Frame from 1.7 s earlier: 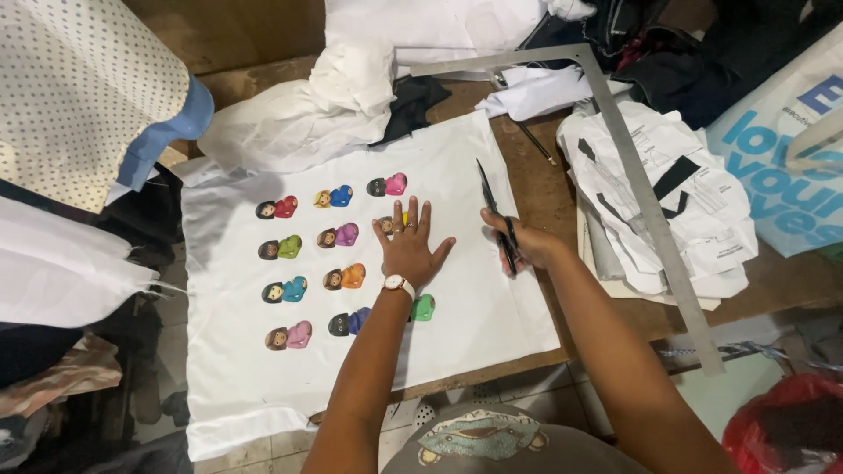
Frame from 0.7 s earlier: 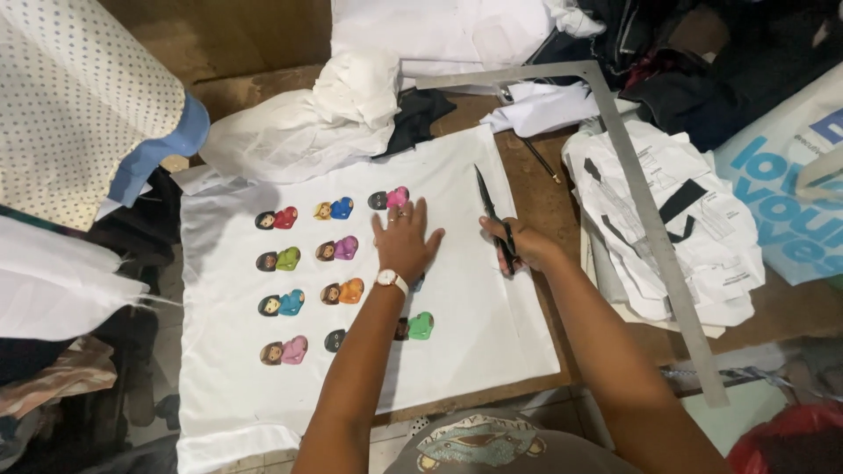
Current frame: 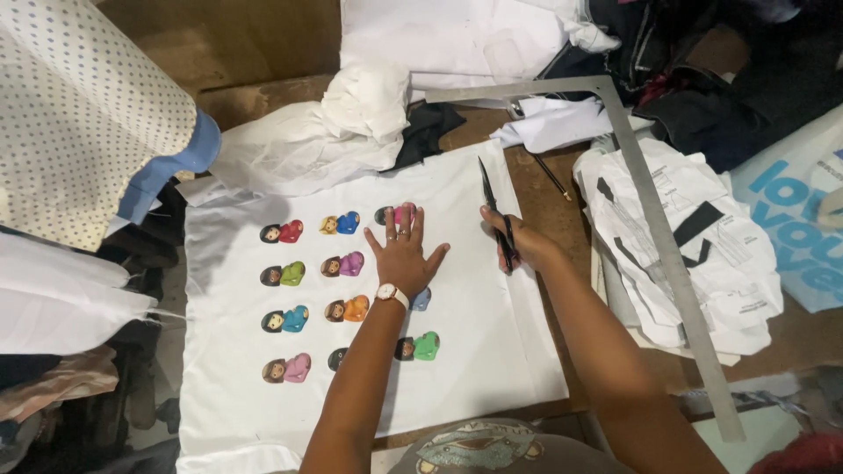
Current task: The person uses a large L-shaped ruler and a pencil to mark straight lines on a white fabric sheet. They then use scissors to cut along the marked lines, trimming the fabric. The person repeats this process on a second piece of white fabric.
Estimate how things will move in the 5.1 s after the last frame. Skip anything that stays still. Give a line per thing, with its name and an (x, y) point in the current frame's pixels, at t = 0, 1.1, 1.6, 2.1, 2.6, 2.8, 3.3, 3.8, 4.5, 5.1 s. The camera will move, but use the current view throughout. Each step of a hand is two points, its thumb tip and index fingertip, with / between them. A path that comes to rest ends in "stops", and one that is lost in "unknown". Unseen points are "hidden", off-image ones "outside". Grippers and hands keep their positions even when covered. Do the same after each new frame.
black tailor's scissors: (499, 224) (492, 195) (487, 187) (532, 193) (541, 206) stops
white fabric printed with colorful figures: (358, 311) (358, 311) (358, 311) (358, 311) (350, 307) (348, 303) (354, 306) (394, 309) (423, 313) (434, 365)
long white fabric strip: (533, 309) (533, 309) (533, 309) (533, 309) (525, 264) (560, 254) stops
left hand: (447, 245)/(420, 212) (447, 243)/(420, 211) (445, 243)/(419, 211) (446, 243)/(419, 210) (318, 275)/(308, 259) (274, 271)/(276, 264) (339, 232)/(343, 195) (340, 213)/(329, 216) (68, 290)/(69, 283) (469, 404)/(419, 305)
right hand: (480, 209)/(490, 237) (470, 184)/(482, 208) (467, 177)/(481, 199) (533, 224)/(551, 205) (540, 260)/(543, 262) (489, 293)/(495, 289) (488, 366)/(485, 384) (482, 381)/(486, 393) (774, 310)/(799, 319) (442, 323)/(445, 311)

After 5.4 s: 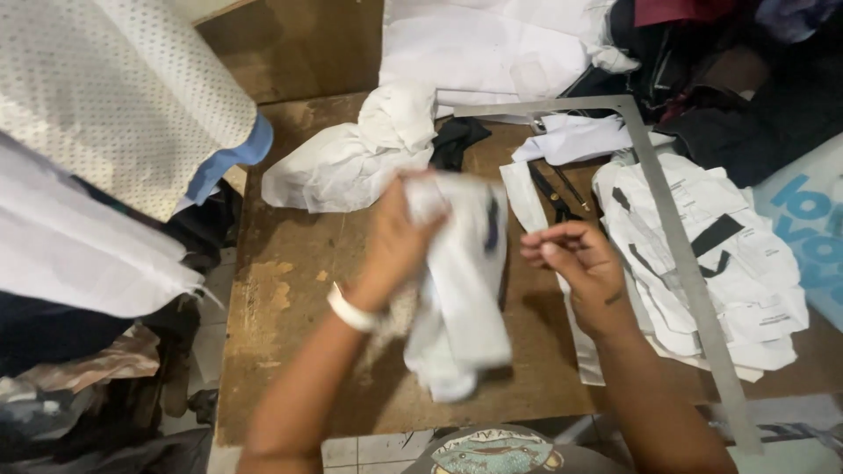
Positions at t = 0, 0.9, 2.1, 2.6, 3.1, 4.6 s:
white fabric printed with colorful figures: (457, 276) (374, 130) stops
long white fabric strip: (537, 224) (537, 224) (537, 224) (537, 224) (545, 253) hidden
plain white fabric sheet: hidden (642, 266) (663, 239) (432, 227) (392, 266) (424, 256)
paper sheet with shirt drawing: (711, 244) (711, 244) (711, 244) (757, 215) (712, 235) (712, 235)
left hand: (445, 205)/(410, 168) (337, 192)/(304, 182) (636, 229)/(630, 235) (357, 189)/(348, 175) (367, 276)/(359, 254) (182, 181)/(154, 172)
right hand: (548, 251)/(546, 236) (690, 264)/(694, 266) (697, 258)/(728, 239) (691, 267)/(750, 234) (537, 248)/(546, 235) (668, 181)/(705, 159)

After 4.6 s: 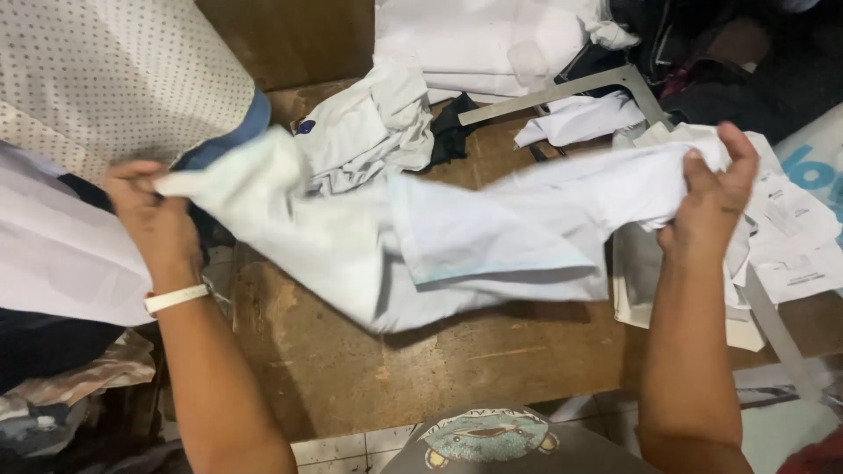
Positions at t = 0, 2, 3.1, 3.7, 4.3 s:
plain white fabric sheet: (441, 244) (334, 139) (390, 240) (391, 249) (409, 288)
left hand: (172, 178)/(141, 170) outside (531, 374)/(542, 352) (246, 338)/(235, 322) (342, 247)/(332, 230)

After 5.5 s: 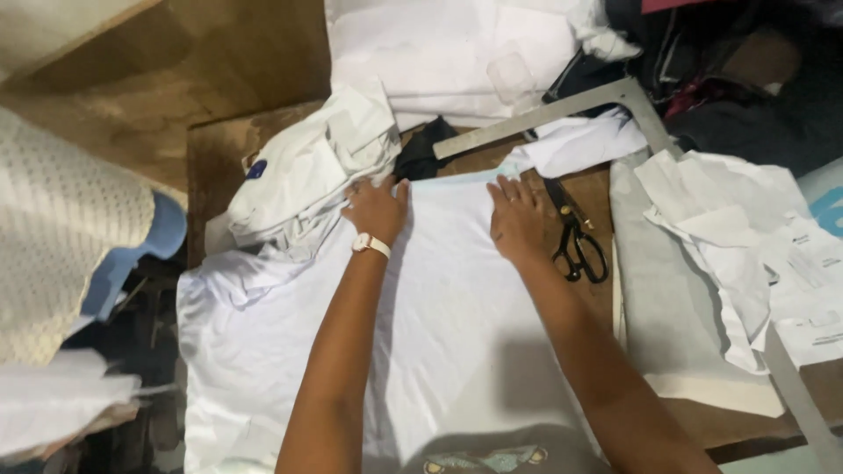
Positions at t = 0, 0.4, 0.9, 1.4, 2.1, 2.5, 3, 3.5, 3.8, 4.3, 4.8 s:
white fabric printed with colorful figures: (314, 165) (293, 139) (300, 151) stops
L-shaped metal ruler: (655, 132) (655, 132) (655, 132) (655, 132) (655, 132) (655, 132) (655, 132) (655, 132) (655, 132) (655, 132) (670, 159)
black pencil: (574, 205) (574, 205) (574, 205) (574, 205) (574, 193) (574, 235) (556, 276) (536, 297) (627, 288) (815, 269) (804, 356)
crumpled sheer white cloth: (230, 237) (230, 218) (217, 222) stops
left hand: (404, 182)/(394, 177) (349, 162)/(363, 145) (355, 207)/(352, 190) (444, 250)/(443, 225) (443, 251)/(441, 223) (447, 265)/(441, 234) (384, 346)/(368, 316) (428, 428)/(408, 380) outside/(416, 423) (464, 427)/(444, 375) (488, 405)/(475, 362)
right hand: (496, 204)/(489, 182) (486, 203)/(488, 183) (573, 197)/(582, 204) (499, 223)/(508, 206) (585, 205)/(593, 205) (570, 255)/(582, 254) (552, 294)/(562, 293) (543, 300)/(552, 302) (625, 284)/(621, 281) (761, 276)/(790, 290) (770, 370)/(797, 369)

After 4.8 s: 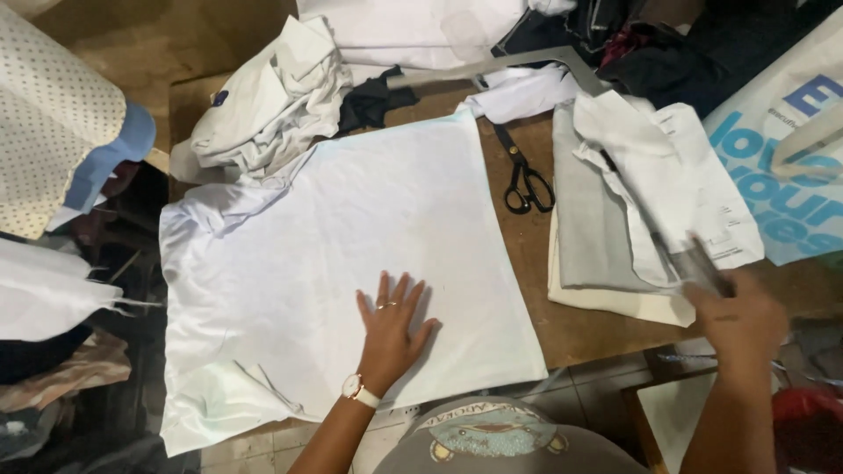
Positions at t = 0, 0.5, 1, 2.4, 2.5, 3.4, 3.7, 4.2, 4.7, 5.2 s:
long white fabric strip: (619, 132) (601, 136) (519, 165) (513, 229) (506, 236) (602, 270) (697, 239) (646, 234) stops
L-shaped metal ruler: (599, 99) (601, 96) (516, 114) (457, 146) (461, 150) (450, 169) (442, 178) (452, 180) (484, 204) (495, 229)
black pencil: (709, 263) (651, 294) (584, 313) (557, 177) (545, 195) (620, 163) (741, 71) (700, 128) (545, 341) (539, 350)
paper sheet with shirt drawing: (643, 184) (621, 184) (545, 210) (519, 254) (518, 260) (573, 220) (658, 148) (610, 198) stops
black fabric strip: hidden hidden hidden hidden hidden (544, 281) (582, 265) stops
left hand: (435, 320)/(424, 282) (442, 258)/(440, 221) (494, 141)/(478, 142) (499, 158)/(488, 154) (502, 160)/(492, 156) (474, 152)/(454, 148) (465, 170)/(452, 158) (480, 178)/(459, 154) (503, 197)/(488, 184) (409, 163)/(407, 146)
right hand: (684, 282)/(710, 282) (617, 299)/(625, 297) (546, 321)/(557, 330) (538, 211)/(536, 191) (527, 210)/(521, 194) (616, 199)/(621, 196) (727, 122)/(742, 125) (667, 149)/(693, 138) (543, 346)/(540, 347) (534, 356)/(544, 330)

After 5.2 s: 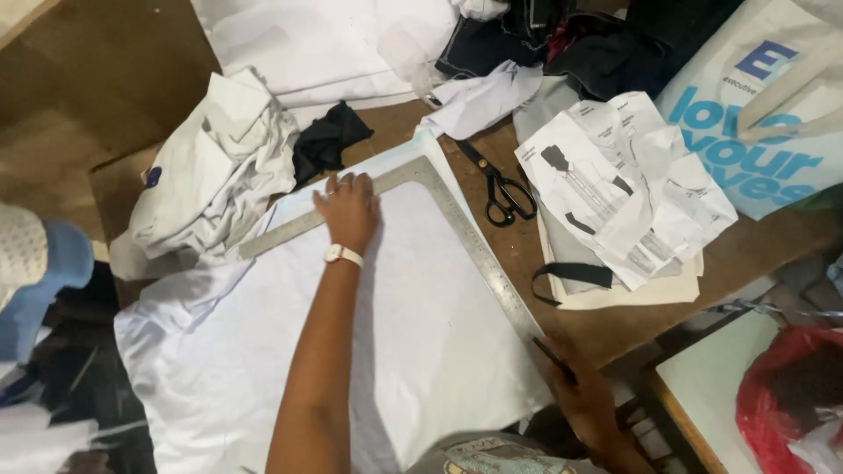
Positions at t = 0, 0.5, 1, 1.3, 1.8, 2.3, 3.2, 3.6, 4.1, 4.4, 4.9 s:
L-shaped metal ruler: (477, 244) (475, 237) (473, 235) (469, 227) (466, 223) (464, 220) (461, 213) (460, 213) (460, 213) (460, 211) (466, 218)
black pencil: (553, 359) (540, 348) (461, 152) (460, 98) (473, 87) (456, 104) (411, 99) (406, 100) (406, 104) (406, 106) (494, 141)
pale lavender fabric scrap: (481, 103) (481, 103) (481, 103) (488, 89) (490, 84) (474, 95) stops
left hand: (374, 198)/(367, 182) (374, 174)/(372, 162) stops
right hand: (550, 366)/(552, 336) (541, 359)/(546, 336) (451, 156)/(452, 150) (459, 117)/(464, 105) (480, 108)/(482, 86) (463, 121)/(445, 112) (397, 123)/(402, 133) (394, 124)/(399, 133) (393, 124)/(399, 135) (393, 124)/(398, 134) (463, 134)/(461, 138)

